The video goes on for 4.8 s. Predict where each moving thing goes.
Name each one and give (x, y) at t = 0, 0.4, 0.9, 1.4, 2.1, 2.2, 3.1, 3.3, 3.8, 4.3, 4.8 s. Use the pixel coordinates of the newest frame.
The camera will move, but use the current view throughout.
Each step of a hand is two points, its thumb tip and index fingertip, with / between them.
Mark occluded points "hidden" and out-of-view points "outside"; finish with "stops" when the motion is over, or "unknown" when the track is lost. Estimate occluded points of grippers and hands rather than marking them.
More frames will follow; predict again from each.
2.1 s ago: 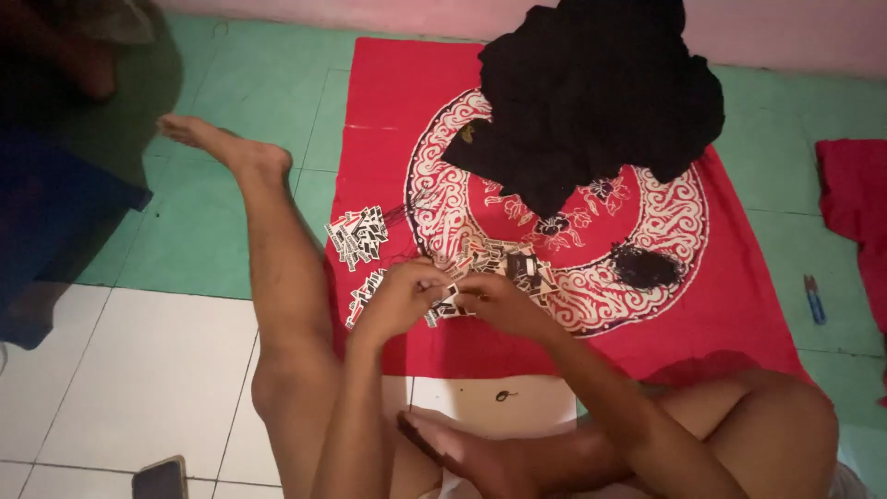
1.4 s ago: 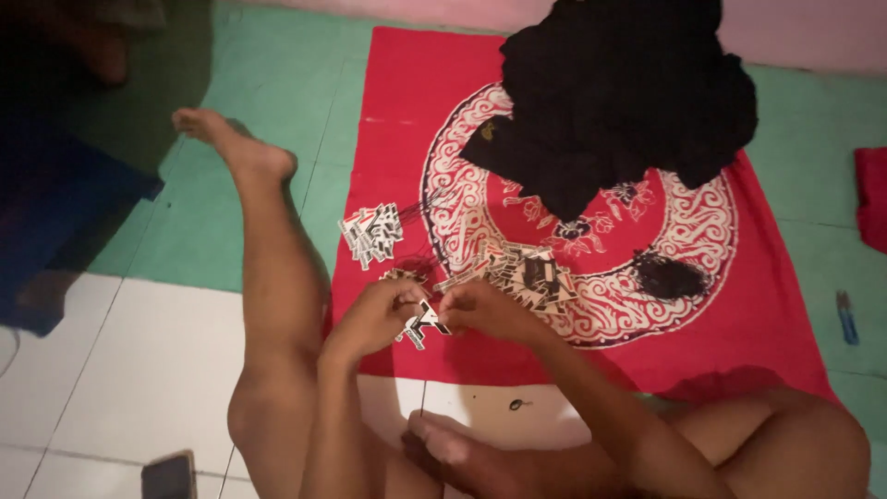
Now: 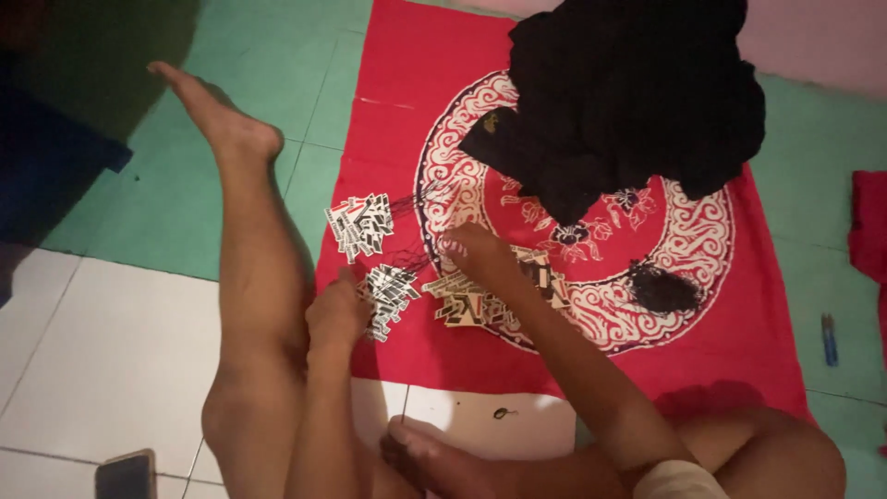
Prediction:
printed clothing hang tag: hidden hidden hidden hidden (538, 273) (537, 271) (520, 265) (523, 273) (522, 275) (526, 277) (527, 280)
thin black string: hidden hidden hidden hidden hidden hidden (654, 241) (595, 273) (575, 284) (565, 281) (559, 289)
left hand: (147, 71)/(172, 82) (232, 147)/(186, 91) (237, 78)/(235, 100) (247, 70)/(240, 111) (231, 80)/(222, 111) (229, 80)/(220, 109) (229, 74)/(219, 101) (233, 68)/(215, 94) (237, 66)/(219, 79) (242, 62)/(229, 66) (240, 63)/(224, 66)
right hand: (450, 247)/(446, 235) (597, 271)/(593, 257) (641, 277)/(642, 275) (675, 254)/(671, 257) (669, 264)/(665, 258) (666, 263)/(667, 259) (639, 258)/(639, 256) (597, 280)/(592, 262) (573, 286)/(567, 277) (565, 287)/(563, 279) (563, 295)/(564, 289)

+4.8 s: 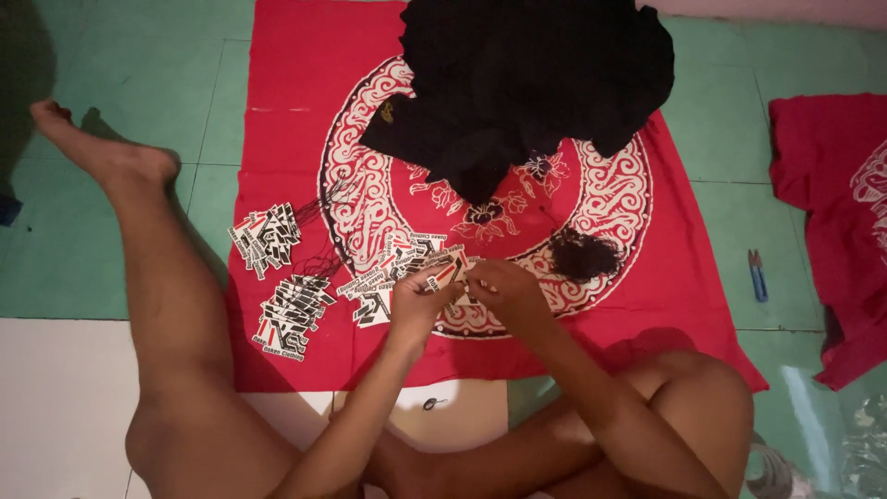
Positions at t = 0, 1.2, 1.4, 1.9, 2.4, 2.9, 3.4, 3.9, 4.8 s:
printed clothing hang tag: (443, 272) (437, 268) (433, 266) (438, 269) (441, 268) (443, 269) (418, 268) (428, 270) (440, 274)
thin black string: (467, 277) (473, 260) (472, 260) (473, 263) (470, 268) (461, 274) (487, 261) (499, 260) (473, 272)
left hand: (50, 104)/(60, 106) (43, 104)/(59, 102) (45, 103)/(59, 104) (48, 103)/(59, 107) (45, 103)/(57, 107) (47, 102)/(58, 105) (46, 102)/(57, 107) (43, 103)/(54, 110) (17, 114)/(46, 140)
right hand: (473, 282)/(471, 276) (480, 265)/(478, 255) (480, 265)/(477, 256) (477, 267)/(474, 259) (474, 271)/(468, 261) (466, 282)/(463, 272) (519, 248)/(526, 256) (530, 235)/(538, 256) (473, 275)/(472, 275)

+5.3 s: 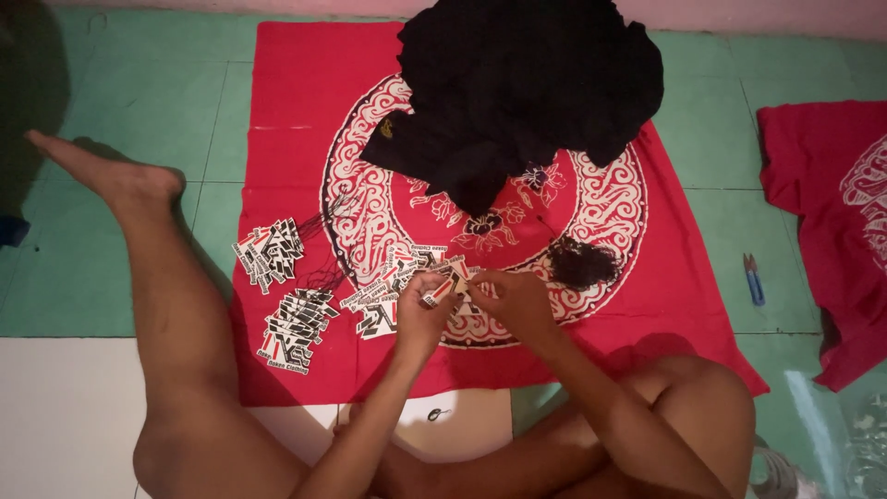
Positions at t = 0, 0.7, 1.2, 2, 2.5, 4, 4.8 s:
printed clothing hang tag: (445, 284) (448, 284) (379, 294) (265, 239) (273, 244) (261, 262) (261, 262)
thin black string: (470, 283) (469, 283) (401, 292) (337, 216) (332, 217) hidden hidden
left hand: (30, 148)/(53, 162) (16, 139)/(46, 156) outside/(13, 158) (261, 228)/(268, 220) (263, 237)/(269, 231) (451, 319)/(444, 283) (457, 310)/(441, 276)
right hand: (473, 287)/(473, 287) (474, 295)/(468, 276) (399, 310)/(395, 301) (376, 210)/(380, 207) (373, 211)/(374, 196) (580, 239)/(574, 238) (609, 219)/(617, 211)

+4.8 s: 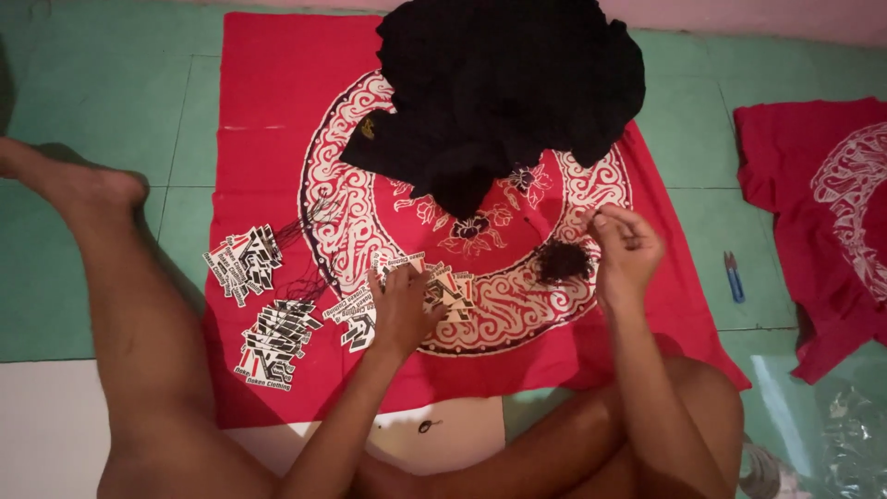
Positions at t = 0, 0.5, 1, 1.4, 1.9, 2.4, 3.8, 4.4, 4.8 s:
bundle of black strings: (563, 262) (533, 264) (532, 275) (537, 281) (534, 279) (559, 271) (548, 279) stops
thin black string: hidden hidden hidden hidden hidden (556, 226) (455, 280) (453, 284) (450, 287)
left hand: (444, 308)/(427, 274) (437, 298)/(433, 278) (437, 297)/(437, 291) (437, 298)/(438, 292) (460, 303)/(459, 306) (550, 312)/(554, 300) (424, 299)/(423, 292) (439, 294)/(440, 296) (442, 297)/(440, 297)
right hand: (597, 214)/(605, 206) (569, 223)/(572, 203) (549, 280)/(539, 280) (562, 314)/(541, 268) (545, 259)/(539, 248) (560, 233)/(564, 213) (452, 287)/(452, 273) (452, 289)/(452, 282) (453, 292)/(452, 287)

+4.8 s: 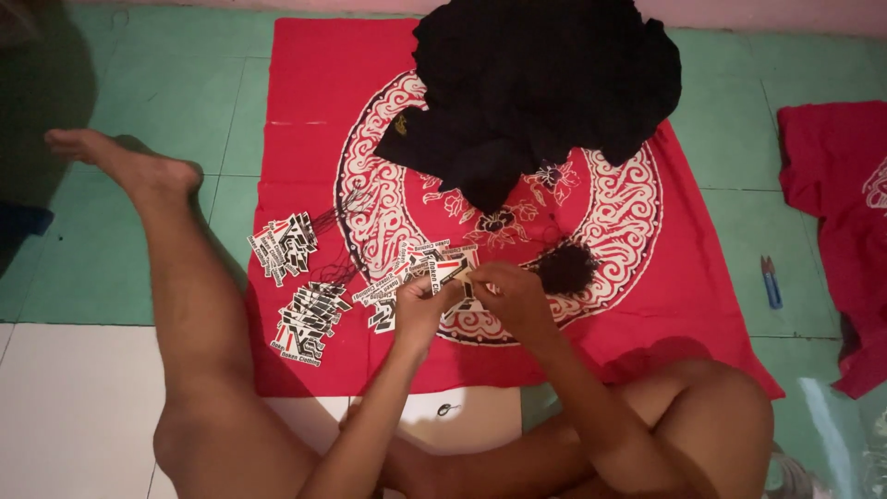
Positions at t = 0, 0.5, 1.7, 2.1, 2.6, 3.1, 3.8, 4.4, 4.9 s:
printed clothing hang tag: (452, 273) (453, 278) (444, 268) (441, 270) (443, 270) (450, 280) (422, 280) (441, 271) (445, 273)
left hand: (461, 285)/(460, 285) (469, 291)/(468, 283) (446, 278)/(446, 276) (443, 279)/(442, 270) (446, 279)/(442, 264) (468, 289)/(471, 279) (435, 276)/(436, 266) (445, 279)/(411, 238) (451, 283)/(437, 270)
right hand: (472, 281)/(471, 276) (471, 286)/(472, 282) (479, 279)/(476, 268) (477, 282)/(475, 269) (478, 279)/(474, 266) (471, 285)/(475, 269) (502, 261)/(509, 274) (470, 288)/(467, 266) (477, 276)/(474, 272)

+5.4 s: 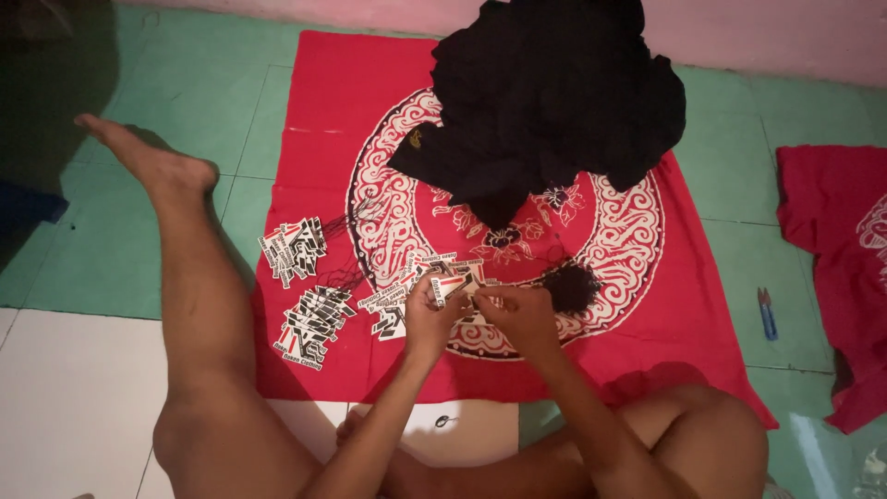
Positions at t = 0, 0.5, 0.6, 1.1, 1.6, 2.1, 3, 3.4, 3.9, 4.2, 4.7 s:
printed clothing hang tag: (455, 288) (455, 287) (455, 287) (457, 289) (458, 292) (460, 293) (427, 313) (331, 271) (293, 239) (283, 237) (285, 243)
thin black string: (480, 292) (487, 287) (487, 287) (484, 288) (481, 293) (478, 290) (440, 315) (391, 266) (348, 218) stops
left hand: (462, 296)/(448, 280) (460, 295)/(446, 280) (466, 295)/(451, 280) (469, 297)/(454, 280) (472, 298)/(460, 282) (479, 299)/(474, 293) (419, 321)/(430, 306) (333, 275)/(317, 256) (288, 239)/(275, 237) (281, 243)/(274, 247) (312, 242)/(299, 241)
right hand: (480, 298)/(479, 288) (487, 297)/(488, 292) (488, 295)/(490, 291) (488, 297)/(491, 295) (485, 296)/(486, 294) (476, 305)/(477, 284) (444, 334)/(446, 325) (434, 264)/(437, 262) (384, 219)/(388, 214) (386, 228)/(385, 216) (551, 283)/(544, 276)

